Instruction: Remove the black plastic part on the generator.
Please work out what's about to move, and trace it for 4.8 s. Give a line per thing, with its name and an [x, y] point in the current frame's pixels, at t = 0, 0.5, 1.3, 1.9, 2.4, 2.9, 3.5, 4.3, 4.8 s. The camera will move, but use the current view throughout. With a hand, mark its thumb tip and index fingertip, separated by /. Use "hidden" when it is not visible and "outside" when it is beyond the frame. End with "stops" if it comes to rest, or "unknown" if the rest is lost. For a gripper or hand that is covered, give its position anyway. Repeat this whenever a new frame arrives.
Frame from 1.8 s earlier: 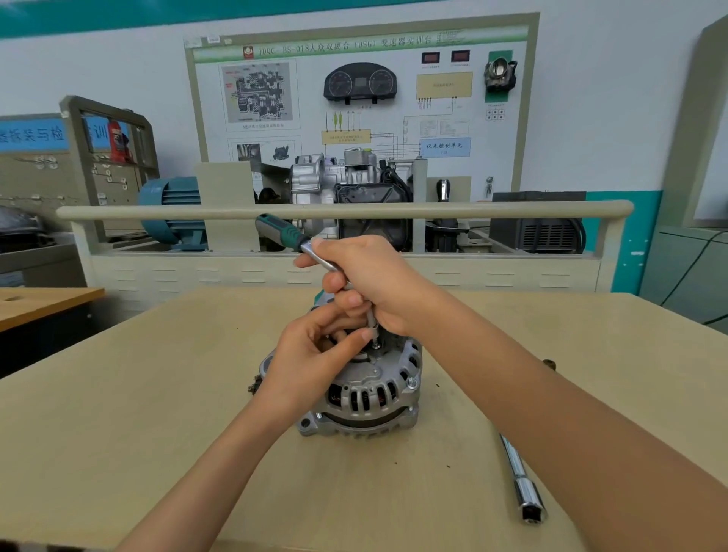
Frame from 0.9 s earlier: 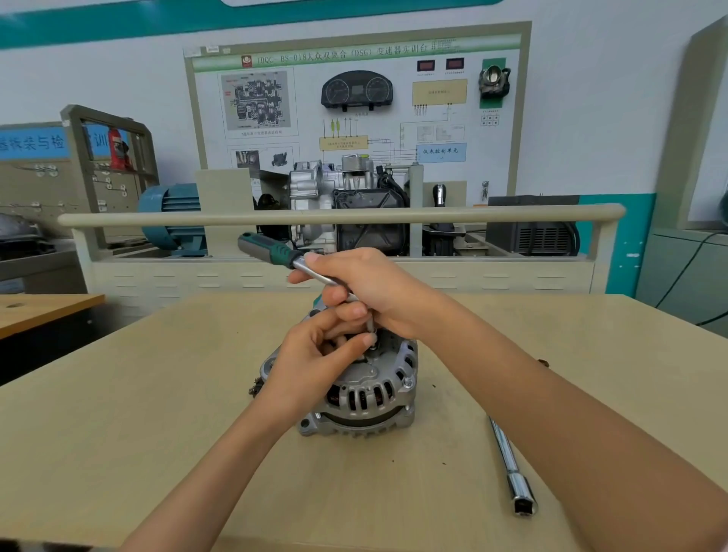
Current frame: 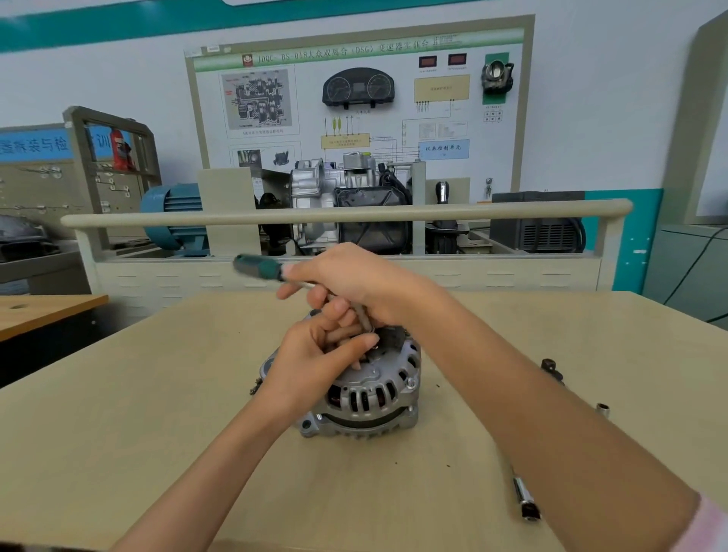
green-handled ratchet wrench: [291, 277] [383, 235] [290, 277] [288, 280] [318, 252] [388, 233] [392, 237] [325, 247] [317, 255]
left hand: [373, 337]/[380, 330] [366, 346]/[381, 351] [377, 338]/[389, 325] [374, 338]/[384, 323] [370, 333]/[378, 316] [371, 335]/[382, 321] [368, 347]/[388, 352] [378, 332]/[392, 332] [374, 331]/[385, 332]
right hand: [285, 267]/[278, 295] [378, 235]/[350, 243] [293, 268]/[279, 296] [292, 271]/[279, 298] [319, 247]/[302, 263] [378, 232]/[356, 237] [372, 234]/[360, 244] [321, 252]/[310, 269] [313, 270]/[308, 280]

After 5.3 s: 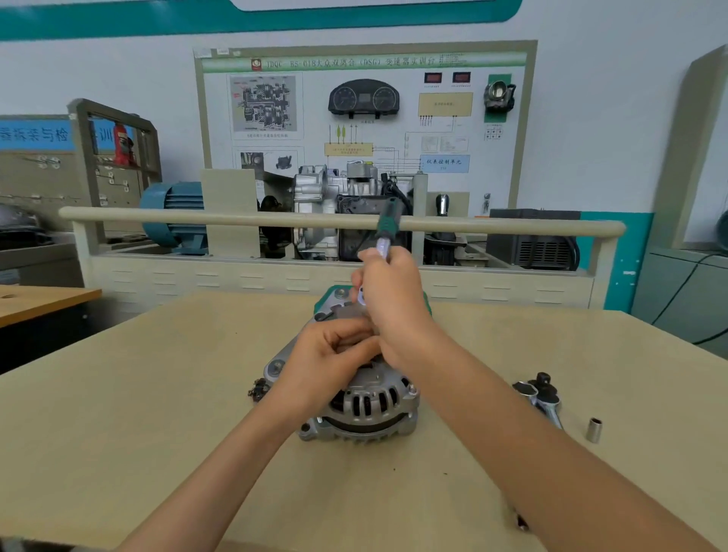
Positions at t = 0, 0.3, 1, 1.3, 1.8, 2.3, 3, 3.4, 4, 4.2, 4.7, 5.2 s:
green-handled ratchet wrench: [383, 244] [324, 262] [401, 243] [323, 264] [345, 249] [400, 248] [313, 271] [383, 246] [368, 247] [318, 266] [362, 246] [302, 281]
left hand: [381, 341]/[401, 351] [378, 340]/[398, 330] [366, 350]/[393, 362] [376, 340]/[389, 328] [378, 339]/[389, 330] [376, 346]/[392, 331] [380, 341]/[389, 328] [371, 346]/[384, 336] [372, 343]/[383, 332] [376, 341]/[381, 332] [376, 342]/[390, 341] [376, 341]/[385, 319]
right hand: [367, 251]/[357, 256] [319, 253]/[317, 280] [379, 243]/[361, 260] [318, 259]/[315, 289] [342, 245]/[332, 276] [384, 248]/[377, 262] [301, 281]/[302, 308] [364, 249]/[355, 269] [350, 253]/[343, 276] [307, 278]/[311, 308] [348, 248]/[334, 279] [291, 290]/[289, 320]

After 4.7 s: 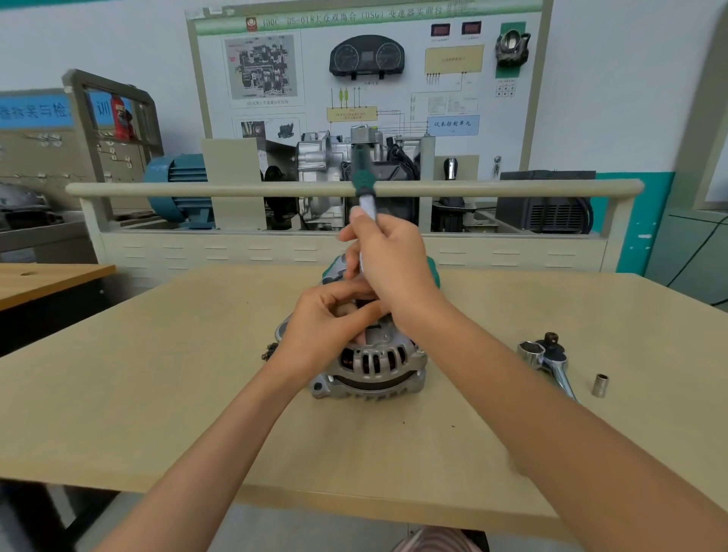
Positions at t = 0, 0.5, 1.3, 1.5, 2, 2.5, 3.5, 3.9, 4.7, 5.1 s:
green-handled ratchet wrench: [367, 205] [308, 241] [372, 205] [334, 224] [405, 207] [352, 216] [306, 245] [347, 207] [400, 202] [337, 218]
left hand: [384, 302]/[398, 299] [384, 301]/[393, 279] [386, 301]/[394, 301] [382, 300]/[395, 293] [380, 309]/[393, 314] [390, 300]/[400, 291] [382, 303]/[388, 318] [378, 306]/[387, 298] [377, 306]/[391, 301] [384, 300]/[393, 309]
right hand: [353, 208]/[340, 240] [298, 251]/[297, 280] [343, 223]/[332, 247] [319, 241]/[303, 266] [386, 207]/[377, 214] [324, 214]/[333, 227] [282, 245]/[306, 256] [327, 200]/[325, 223] [374, 194]/[362, 209] [311, 218]/[313, 234]

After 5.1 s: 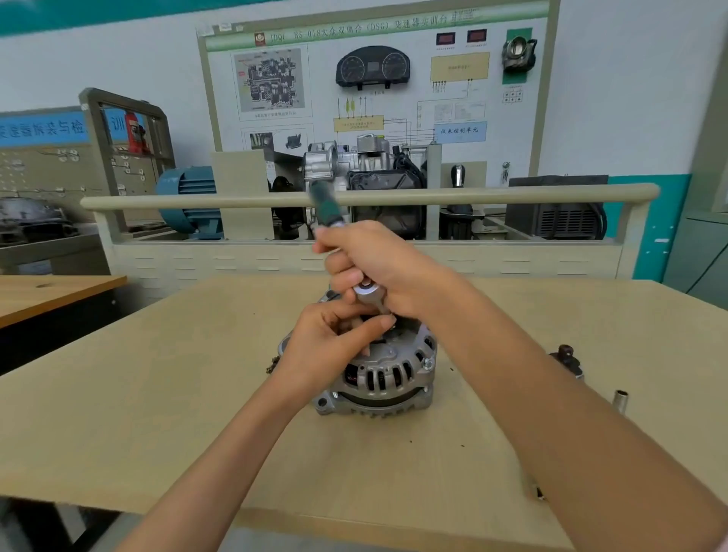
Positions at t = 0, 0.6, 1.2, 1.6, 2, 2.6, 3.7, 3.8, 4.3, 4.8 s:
green-handled ratchet wrench: [339, 231] [386, 214] [353, 220] [401, 212] [335, 230] [320, 245] [435, 220] [412, 216] [379, 213] [312, 256]
left hand: [389, 315]/[397, 324] [383, 319]/[398, 321] [388, 317]/[391, 324] [378, 319]/[387, 328] [382, 317]/[382, 335] [390, 320]/[379, 345] [391, 318]/[403, 306] [397, 312]/[408, 301] [391, 319]/[396, 309] [388, 314]/[395, 307]
right hand: [313, 231]/[314, 248] [366, 205]/[353, 225] [333, 212]/[329, 235] [378, 204]/[361, 225] [318, 216]/[315, 240] [305, 234]/[307, 260] [431, 206]/[402, 223] [405, 202]/[386, 222] [372, 200]/[354, 223] [294, 248]/[301, 277]

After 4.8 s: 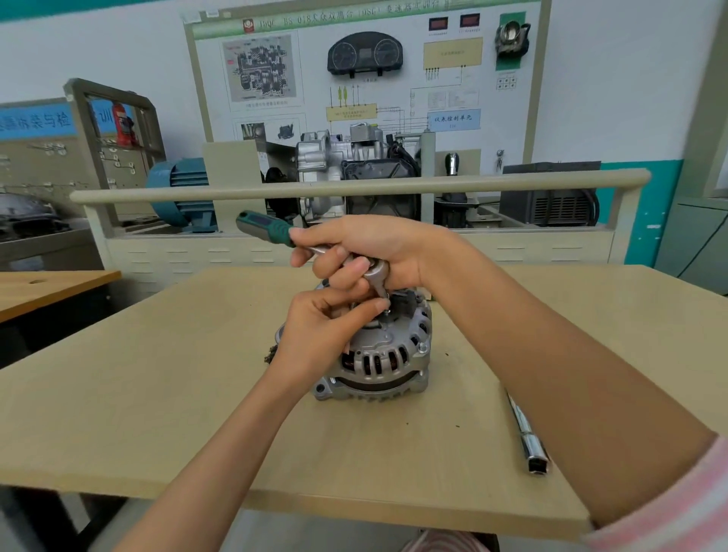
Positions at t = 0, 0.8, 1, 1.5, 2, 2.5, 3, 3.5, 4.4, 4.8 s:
green-handled ratchet wrench: [307, 242] [312, 242] [321, 232] [336, 222] [410, 202] [379, 200] [335, 219] [322, 228] [420, 207] [347, 210]
left hand: [383, 299]/[390, 292] [384, 302]/[389, 296] [388, 300]/[390, 295] [384, 300]/[391, 285] [371, 312]/[391, 312] [380, 308]/[395, 304] [384, 304]/[395, 292] [385, 302]/[394, 291] [377, 308]/[398, 300] [382, 309]/[391, 311]
right hand: [289, 235]/[296, 263] [292, 234]/[297, 262] [304, 216]/[298, 245] [319, 209]/[312, 235] [403, 196]/[376, 207] [373, 196]/[346, 212] [332, 206]/[307, 230] [323, 217]/[302, 245] [414, 201]/[385, 213] [347, 200]/[319, 221]

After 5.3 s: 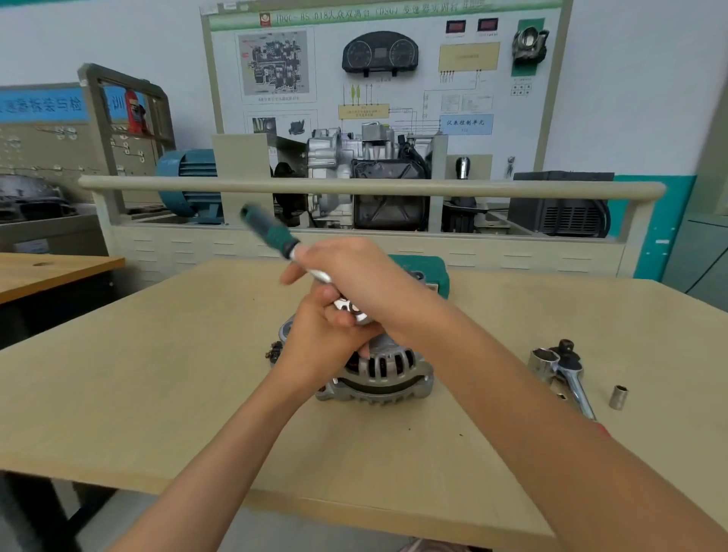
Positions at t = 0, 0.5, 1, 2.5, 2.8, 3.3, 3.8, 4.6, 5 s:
green-handled ratchet wrench: [303, 257] [464, 220] [296, 270] [370, 207] [371, 204] [385, 218] [382, 198] [332, 219] [356, 215]
left hand: [373, 321]/[376, 319] [385, 313]/[402, 317] [393, 307]/[389, 303] [387, 301]/[396, 281] [382, 293]/[396, 273] [381, 292]/[398, 278] [371, 288]/[383, 272] [379, 292]/[395, 278] [385, 295]/[399, 277]
right hand: [296, 245]/[282, 281] [454, 210]/[421, 205] [291, 264]/[281, 297] [363, 194]/[339, 212] [364, 190]/[339, 213] [377, 200]/[357, 226] [375, 181]/[356, 206] [319, 206]/[310, 235] [345, 196]/[327, 218]

